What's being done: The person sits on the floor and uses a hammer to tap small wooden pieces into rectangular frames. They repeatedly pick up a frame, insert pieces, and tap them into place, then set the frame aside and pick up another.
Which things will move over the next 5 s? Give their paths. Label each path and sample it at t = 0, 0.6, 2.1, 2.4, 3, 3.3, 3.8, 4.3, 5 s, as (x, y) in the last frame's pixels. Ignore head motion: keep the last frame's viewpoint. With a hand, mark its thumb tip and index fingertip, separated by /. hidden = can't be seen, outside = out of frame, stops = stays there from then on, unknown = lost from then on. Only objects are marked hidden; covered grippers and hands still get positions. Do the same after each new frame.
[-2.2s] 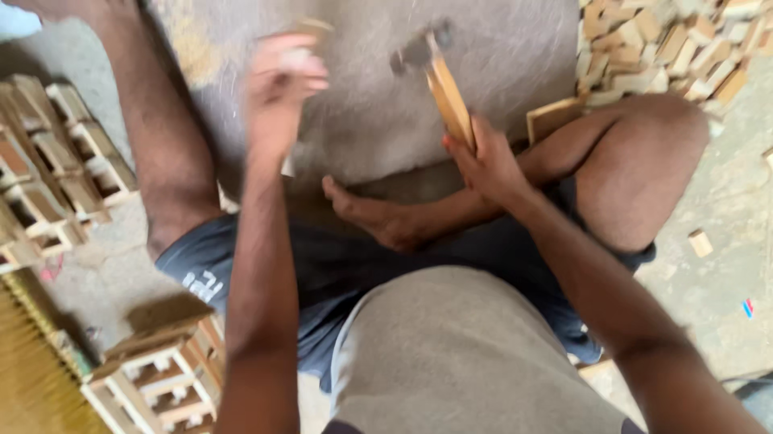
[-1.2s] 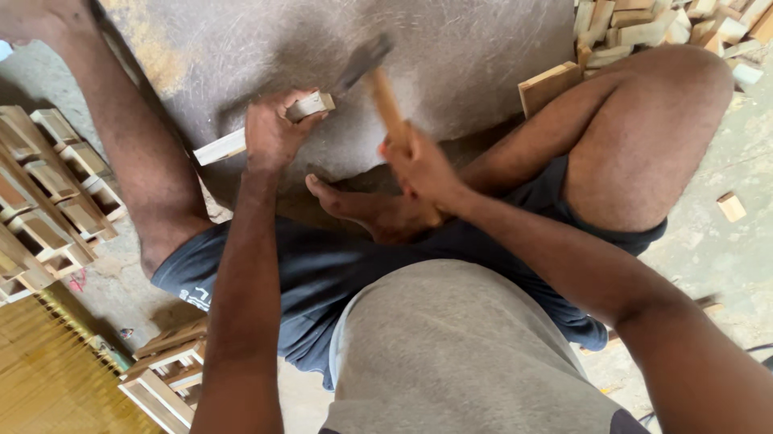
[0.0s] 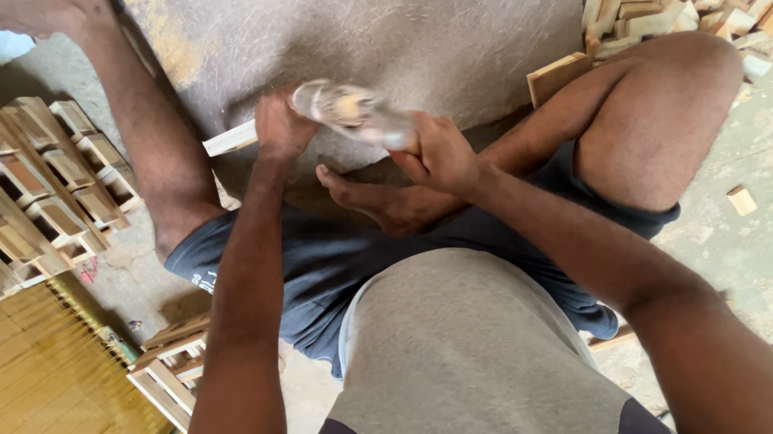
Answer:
hammer with wooden handle: (368, 121) (376, 74) (438, 171) stops
pale rectangular wooden frame: (251, 133) (265, 128) (188, 411) (182, 410) outside stops
long pale wooden slat: hidden hidden hidden hidden hidden outside outside (318, 21) (211, 204)
left hand: (329, 107)/(319, 90) (332, 111)/(285, 45) (206, 395)/(158, 421) (204, 393)/(154, 408) (202, 220)/(173, 221) (320, 188)/(305, 149) (314, 163)/(300, 133) (308, 159)/(302, 135) (191, 175)/(191, 149)
right hand: (384, 143)/(388, 118) (399, 115)/(410, 92) (311, 290)/(295, 236) (324, 272)/(317, 233) (333, 398)/(334, 363) (408, 235)/(407, 218) outside (417, 72)/(421, 65) outside

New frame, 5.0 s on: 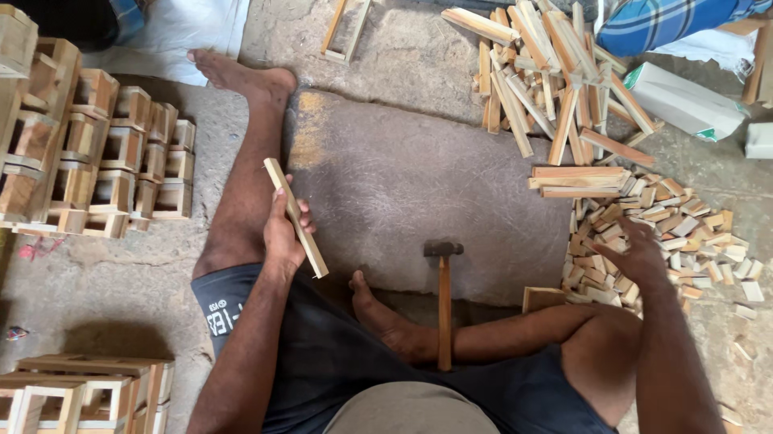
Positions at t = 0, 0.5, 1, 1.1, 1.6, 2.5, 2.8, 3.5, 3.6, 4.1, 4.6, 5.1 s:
long pale wooden slat: (296, 217) (299, 224) (300, 219) (305, 222) (307, 211) (309, 208) (309, 200) (308, 204) (307, 204) (306, 201) (363, 202) (375, 205)
small wooden block: hidden hidden (603, 250) (596, 234) (519, 228) (466, 246) (427, 246) (397, 238) (394, 231) (402, 223) stops
left hand: (282, 193)/(293, 179) (286, 196)/(296, 185) (290, 195)/(303, 184) (292, 195)/(304, 185) (291, 185)/(307, 181) (283, 175)/(311, 172) (280, 172)/(299, 165) (280, 173)/(274, 157) (279, 173)/(273, 157) (274, 169)/(291, 166) (399, 219)/(401, 199) (398, 226)/(402, 207)
right hand: (586, 244)/(602, 225) (592, 277)/(624, 264) (614, 244)/(612, 242) (604, 237)/(603, 225) (528, 229)/(525, 211) (470, 247)/(473, 230) (428, 257)/(424, 240) (395, 237)/(397, 219) (389, 243)/(394, 215) (398, 233)/(405, 218) (402, 228)/(405, 213) (398, 227)/(402, 212)

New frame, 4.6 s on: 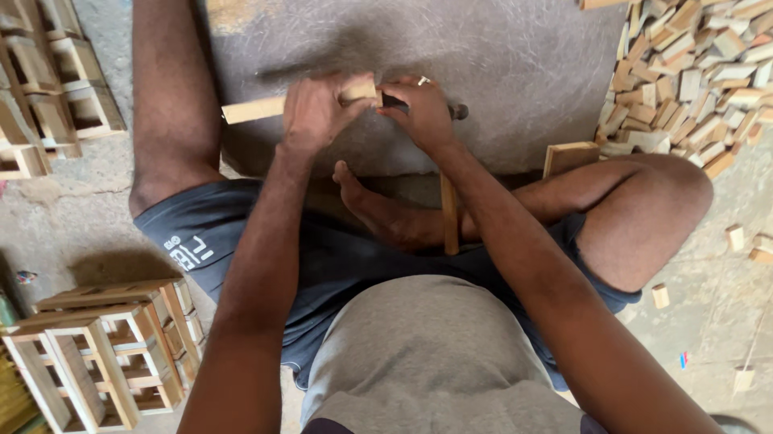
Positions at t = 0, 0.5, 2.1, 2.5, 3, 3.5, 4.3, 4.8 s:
hammer with wooden handle: (449, 199) (449, 199) (445, 158) (456, 205) stops
long pale wooden slat: (300, 102) (309, 103) (268, 106) (334, 74) (322, 86) (339, 100) (299, 104) (315, 106)
small wooden block: (378, 96) (381, 94) hidden (274, 57) (266, 73) (284, 88) hidden hidden
small wooden block: hidden hidden hidden hidden (758, 111) (593, 97) (375, 100) (381, 102)
left hand: (369, 101)/(366, 69) (372, 108)/(372, 81) (231, 59)/(240, 54) (273, 78)/(262, 83) (267, 85)/(258, 94) (375, 97)/(386, 78) (371, 111)/(368, 79) (375, 113)/(375, 85)
right hand: (377, 111)/(377, 88) (373, 109)/(375, 85) (439, 186)/(447, 170) (723, 150)/(728, 138) (747, 104)/(757, 112) (599, 96)/(586, 77) (372, 115)/(375, 91) (372, 114)/(375, 89)

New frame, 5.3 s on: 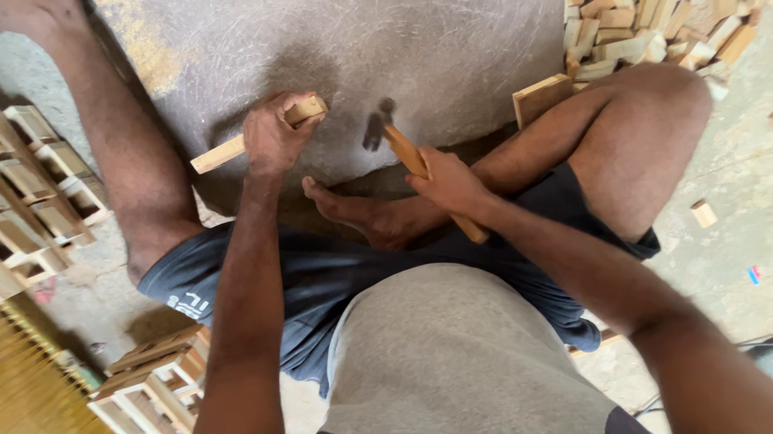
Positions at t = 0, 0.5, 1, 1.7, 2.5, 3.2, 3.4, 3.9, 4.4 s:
hammer with wooden handle: (413, 159) (373, 106) (411, 97) (427, 180) (427, 180) (421, 173) (410, 155) (409, 93) (374, 104)
long pale wooden slat: (258, 136) (262, 132) (251, 134) (280, 121) (247, 146) (248, 135) (245, 138) (246, 136) (242, 150)
small wooden block: hidden hidden hidden (222, 150) (196, 172) hidden hidden hidden hidden
small wooden block: (321, 105) (321, 104) (320, 103) (343, 87) (316, 108) (345, 81) (340, 85) (343, 81) hidden
long tan wooden slat: hidden hidden hidden outside (284, 177) (275, 107) (271, 113) (274, 109) (267, 127)
left hand: (320, 117)/(309, 95) (326, 113)/(313, 92) (322, 114)/(313, 95) (237, 159)/(222, 135) (339, 135)/(309, 76) (345, 97)/(333, 68) (341, 94)/(331, 66) (340, 92)/(328, 70) (347, 94)/(325, 70)
right hand: (402, 175)/(413, 155) (397, 147)/(402, 123) (403, 145)/(416, 138) outside (405, 142)/(412, 94) (395, 179)/(405, 154) (402, 162)/(409, 146) (390, 101)/(404, 61) (389, 131)/(393, 95)

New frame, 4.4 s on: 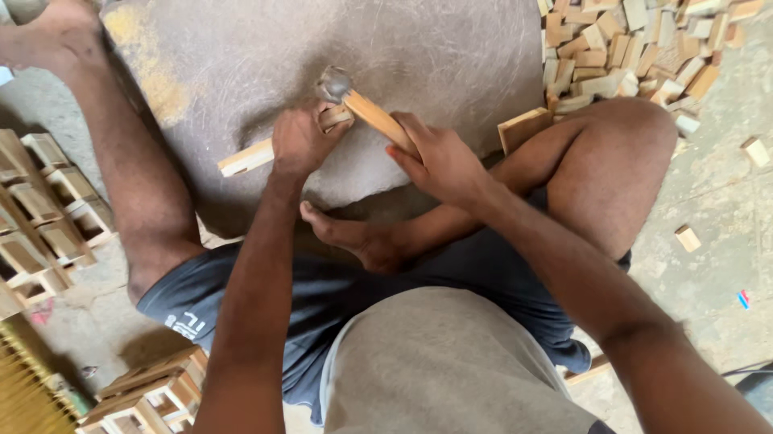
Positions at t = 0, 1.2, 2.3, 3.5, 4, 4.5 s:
hammer with wooden handle: (380, 121) (422, 136) (375, 92) (418, 93) (428, 109) (432, 161)
long pale wooden slat: (256, 160) (245, 132) (255, 131) (323, 150) (313, 141) (81, 288)
long tan wooden slat: (280, 141) (253, 140) (262, 140) (311, 112) (301, 103) (21, 308)
left hand: (355, 112)/(337, 90) (340, 108)/(329, 84) (343, 105)/(325, 89) (374, 131)/(324, 91) (366, 128)/(321, 84) (57, 275)/outside
right hand: (394, 145)/(399, 113) (404, 152)/(419, 152) (392, 127)/(397, 99) (412, 126)/(416, 118) (422, 134)/(435, 133) (412, 149)/(408, 119)

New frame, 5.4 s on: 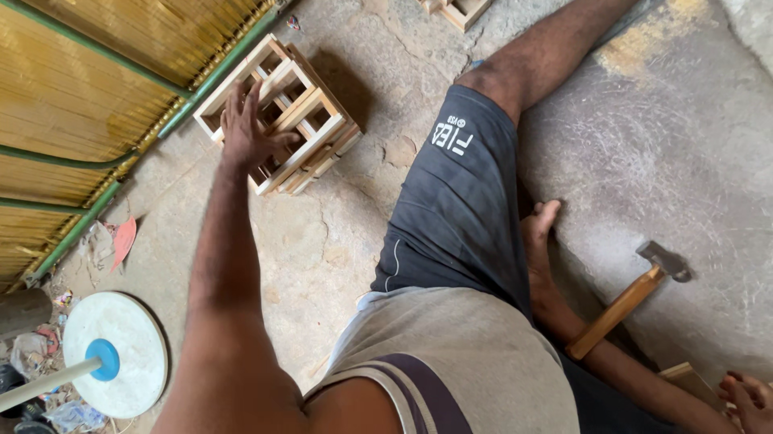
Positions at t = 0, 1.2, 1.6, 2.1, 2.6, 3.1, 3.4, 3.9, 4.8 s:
bunch of wooden frames: hidden hidden hidden (348, 122) (337, 102) (317, 142) (321, 142) (434, 169) outside
left hand: (298, 141)/(259, 82) (522, 149)/(509, 119) (503, 145)/(497, 136) (506, 128)/(504, 109) (358, 102)/(316, 77) outside outside (661, 44)/outside outside
right hand: (516, 243)/(539, 202) outside outside (748, 394)/(743, 389) outside (737, 422)/(734, 417) (730, 408)/(726, 402) (736, 407)/(735, 399) (745, 421)/(736, 418)

